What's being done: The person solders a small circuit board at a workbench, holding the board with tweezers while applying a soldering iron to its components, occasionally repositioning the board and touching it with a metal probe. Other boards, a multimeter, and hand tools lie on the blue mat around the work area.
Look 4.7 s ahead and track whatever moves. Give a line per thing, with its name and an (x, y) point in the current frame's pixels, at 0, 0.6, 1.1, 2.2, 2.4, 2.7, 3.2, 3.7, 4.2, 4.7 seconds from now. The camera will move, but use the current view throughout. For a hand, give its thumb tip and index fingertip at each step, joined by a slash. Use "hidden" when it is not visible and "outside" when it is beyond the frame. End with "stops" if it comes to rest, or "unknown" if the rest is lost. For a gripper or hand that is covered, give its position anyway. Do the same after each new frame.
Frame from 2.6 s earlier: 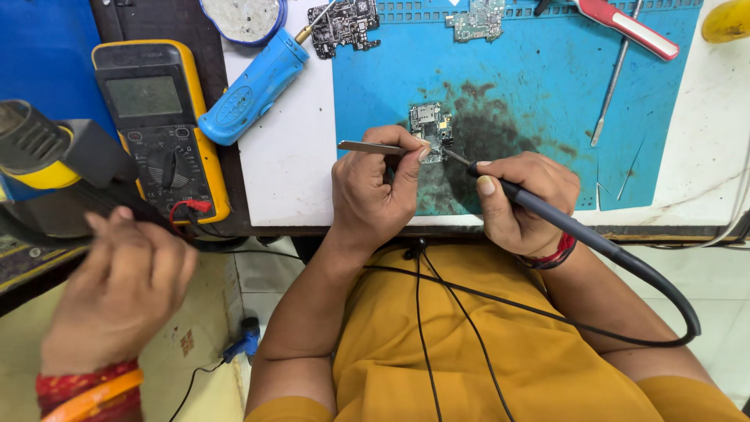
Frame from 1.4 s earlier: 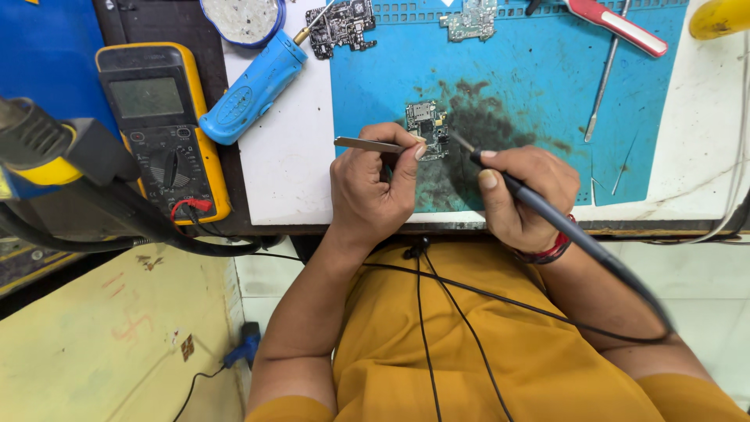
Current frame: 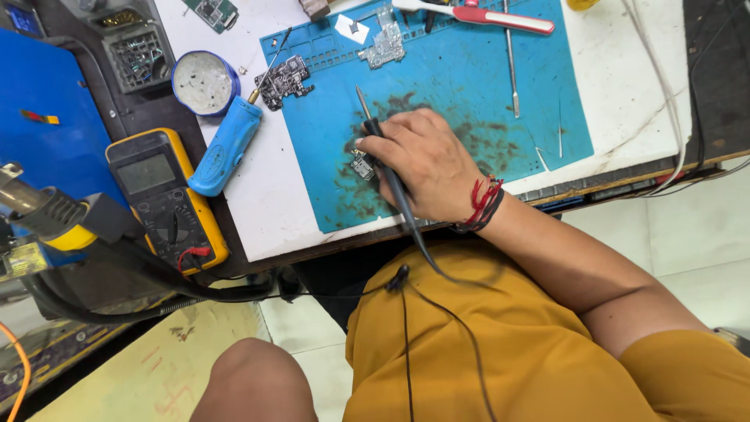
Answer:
small dark circuit board with silver slot: (363, 164) (374, 157) (384, 138) (386, 149) (393, 158) (400, 159) stops
dark grey soldering iron: (396, 188) (400, 177) (426, 166) (433, 160) (447, 163) (503, 158) (507, 163) stops
metal tweezers: hidden hidden (323, 241) (339, 184) (334, 181) (346, 178) (354, 180) stops
right hand: (377, 173)/(361, 137) (376, 174)/(369, 127) (384, 161)/(391, 107) (404, 164)/(397, 121) (410, 162)/(419, 113) (442, 144)/(449, 128) (438, 148)/(448, 146) stops

